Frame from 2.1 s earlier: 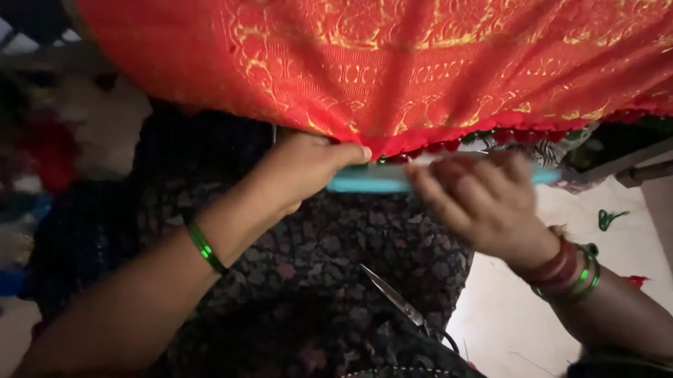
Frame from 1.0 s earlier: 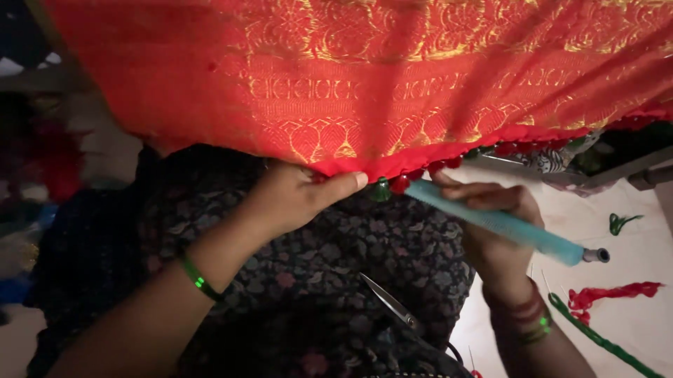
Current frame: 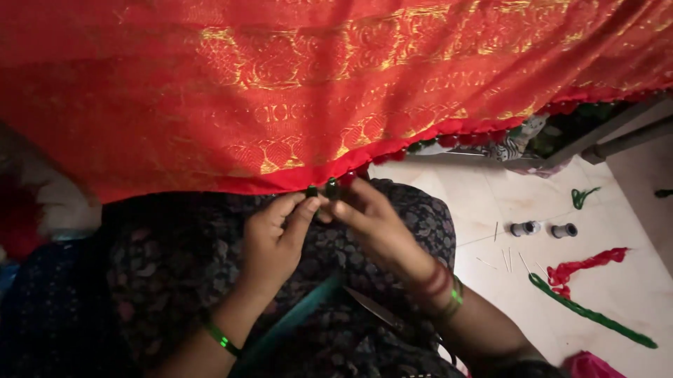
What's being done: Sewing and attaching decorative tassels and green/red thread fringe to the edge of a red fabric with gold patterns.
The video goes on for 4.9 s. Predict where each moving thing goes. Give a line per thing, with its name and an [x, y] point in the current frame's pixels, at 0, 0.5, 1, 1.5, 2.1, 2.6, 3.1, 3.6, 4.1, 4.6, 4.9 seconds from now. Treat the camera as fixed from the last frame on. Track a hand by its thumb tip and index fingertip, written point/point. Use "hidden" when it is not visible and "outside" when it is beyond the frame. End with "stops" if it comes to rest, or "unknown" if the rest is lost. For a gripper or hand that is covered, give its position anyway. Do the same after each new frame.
left hand: [314, 202]/[320, 198] [321, 195]/[327, 194] [320, 212]/[310, 203] [317, 198]/[324, 192] [319, 195]/[322, 187] [319, 196]/[322, 188] [319, 197]/[322, 189] [319, 198]/[323, 191] [327, 202]/[336, 200] [303, 192]/[315, 193] [314, 193]/[326, 194]
right hand: [337, 207]/[326, 192] [325, 201]/[312, 207] [320, 189]/[315, 181] [336, 216]/[333, 216] [550, 25]/[538, 5] [564, 25]/[540, 9] [637, 19]/outside [572, 14]/[553, 16] [353, 253]/[331, 242] [570, 180]/[561, 186] [520, 175]/[513, 181]

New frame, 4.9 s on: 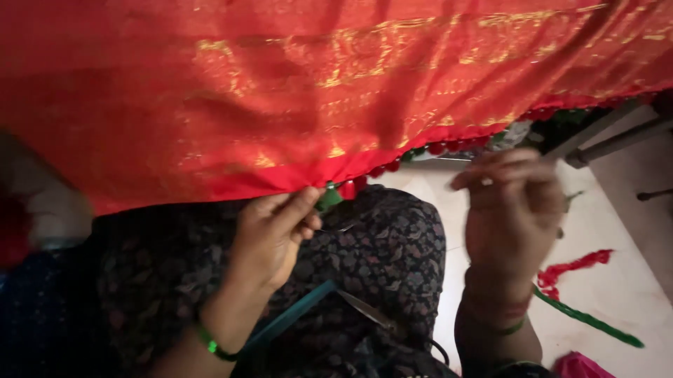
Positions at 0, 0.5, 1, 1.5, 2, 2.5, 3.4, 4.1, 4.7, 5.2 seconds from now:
red fabric with gold patterns: [300, 89] [291, 95] [281, 96] [306, 86] [308, 76] [317, 75] [306, 89] [299, 86] [306, 88] [309, 82]
left hand: [307, 193]/[318, 194] [314, 188]/[325, 188] [305, 187]/[318, 185] [312, 192]/[319, 194] [313, 197]/[321, 192] [300, 190]/[295, 182] [309, 199]/[309, 196] [306, 196]/[313, 195] [307, 201]/[302, 197] [303, 189]/[292, 188]
right hand: [511, 175]/[504, 180] [334, 234]/[349, 214] [336, 245]/[350, 220] [328, 242]/[328, 234] [335, 184]/[317, 171] [300, 172]/[289, 155] [358, 225]/[329, 211] [313, 202]/[317, 183] [343, 218]/[317, 205] [305, 183]/[289, 157]

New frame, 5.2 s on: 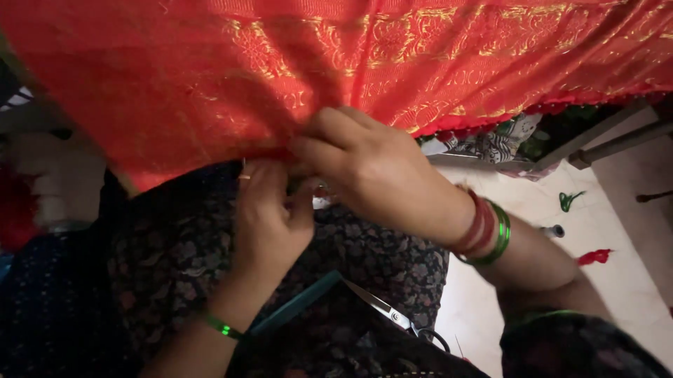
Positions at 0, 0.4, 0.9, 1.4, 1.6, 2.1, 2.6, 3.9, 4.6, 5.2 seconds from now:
red fabric with gold patterns: [321, 73] [316, 81] [318, 82] [316, 77] [314, 79] [308, 80] [308, 84] [316, 82] [310, 79] [310, 83]
green tassel: hidden hidden hidden [318, 181] [319, 184] hidden hidden [324, 184] [326, 170] [328, 179]
left hand: [309, 181]/[299, 180] [317, 186]/[317, 179] [324, 186]/[316, 187] [318, 192]/[312, 193] [328, 194]/[321, 190] [316, 195]/[316, 189] [317, 198]/[314, 196] [314, 183]/[308, 179] [321, 189]/[324, 178] [309, 190]/[309, 191]
right hand: [313, 176]/[299, 149] [335, 173]/[334, 175] [334, 176]/[328, 177] [328, 180]/[329, 177] [334, 183]/[339, 176] [353, 196]/[326, 176] [331, 191]/[328, 181] [368, 195]/[338, 177] [354, 190]/[346, 182] [333, 198]/[319, 182]

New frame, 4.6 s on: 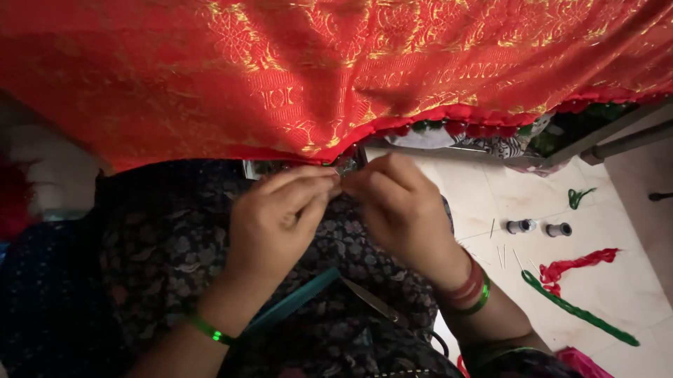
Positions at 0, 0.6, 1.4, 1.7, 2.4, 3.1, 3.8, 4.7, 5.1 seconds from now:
black-handled scissors: [396, 317] [396, 317] [396, 317] [396, 317] [396, 317] [378, 319] [355, 315] [345, 313] [341, 312]
tray of thread scraps: hidden hidden hidden hidden hidden [300, 174] [298, 174] [296, 188] [304, 179]
green tassel: [330, 168] [330, 178] [329, 192] [335, 199] [324, 185] [292, 176] stops
left hand: [325, 189]/[328, 178] [312, 189]/[312, 190] [329, 199]/[323, 196] [324, 194]/[310, 195] [320, 207]/[314, 203] [305, 202]/[299, 201] [324, 218]/[313, 208] [321, 224]/[304, 238] [322, 231]/[308, 242]
right hand: [359, 189]/[351, 181] [337, 198]/[322, 182] [368, 194]/[364, 173] [361, 192]/[363, 183] [340, 209]/[340, 204] [389, 335]/[394, 320] [363, 326]/[362, 311] [355, 310]/[349, 300] [347, 322]/[346, 308]

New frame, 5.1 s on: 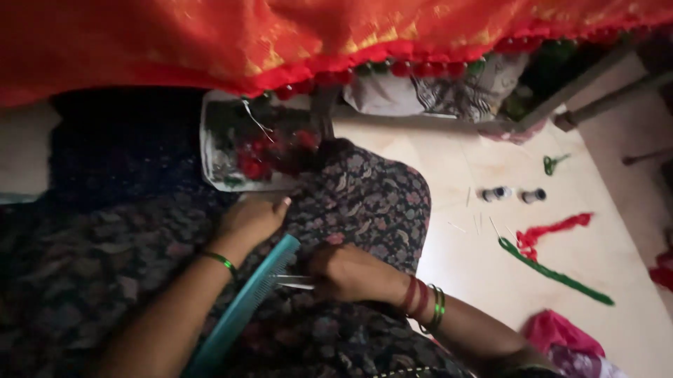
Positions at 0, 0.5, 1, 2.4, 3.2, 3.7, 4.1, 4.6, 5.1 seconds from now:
black-handled scissors: [310, 282] [304, 267] [333, 268] [391, 214] [361, 210] [347, 207] [339, 199] [353, 204] [382, 163]
tray of thread scraps: [265, 142] [252, 157] [220, 173] [180, 146] stops
green tassel: [226, 108] [226, 108] [226, 108] [226, 108] [238, 127] [210, 124] [210, 127] [215, 122] [219, 118]
left hand: [288, 200]/[275, 213] [287, 199]/[284, 196] [191, 195]/[186, 188] [209, 113]/[212, 109] [243, 146]/[241, 144] [212, 130]/[208, 132] [218, 138]/[214, 139] [201, 128]/[199, 104] [247, 122]/[260, 125]
right hand: [318, 293]/[317, 279] [312, 274]/[312, 267] [350, 278]/[333, 261] [404, 269]/[407, 254] [401, 267]/[397, 259] [397, 263]/[394, 257] [387, 254]/[390, 252] [381, 259]/[387, 246] [408, 232]/[427, 195]

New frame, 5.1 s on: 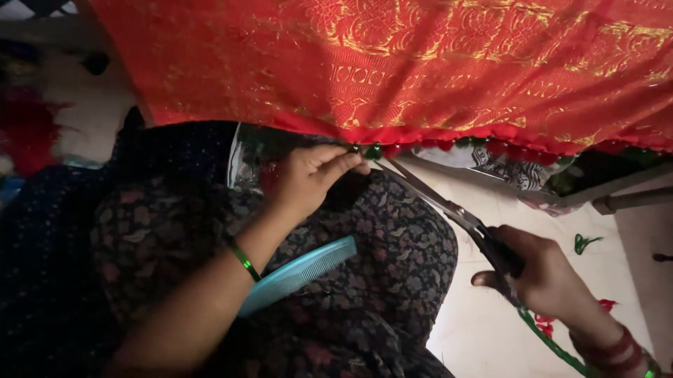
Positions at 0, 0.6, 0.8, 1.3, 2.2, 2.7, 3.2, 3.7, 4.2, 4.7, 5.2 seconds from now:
black-handled scissors: [460, 215] [417, 172] [411, 169] [436, 229] [372, 286] stops
red fabric with gold patterns: [373, 65] [373, 65] [373, 65] [373, 65] [373, 65] [373, 65] [373, 65] [387, 76] [378, 77] [413, 62] [407, 56]
green tassel: [352, 156] [341, 149] [340, 148] [361, 150] [406, 155] [406, 155] [406, 155] [394, 162] [382, 168] [385, 153] [371, 149]
left hand: [357, 158]/[363, 161] [353, 162]/[362, 165] [353, 161]/[362, 167] [344, 158]/[348, 163] [389, 192]/[394, 191] [338, 180]/[346, 178] [334, 187]/[340, 183] [355, 158]/[361, 114] [334, 128]/[367, 132] [362, 147]/[363, 133] [377, 149]/[374, 131]
right hand: [469, 280]/[490, 250] [434, 237]/[445, 176] [429, 236]/[449, 193] [473, 276]/[462, 247] [394, 250]/[394, 222] [351, 194]/[342, 203] [346, 189]/[339, 197] [419, 197]/[410, 196] [490, 226]/[485, 225] [455, 284]/[460, 291] [423, 293]/[422, 282]

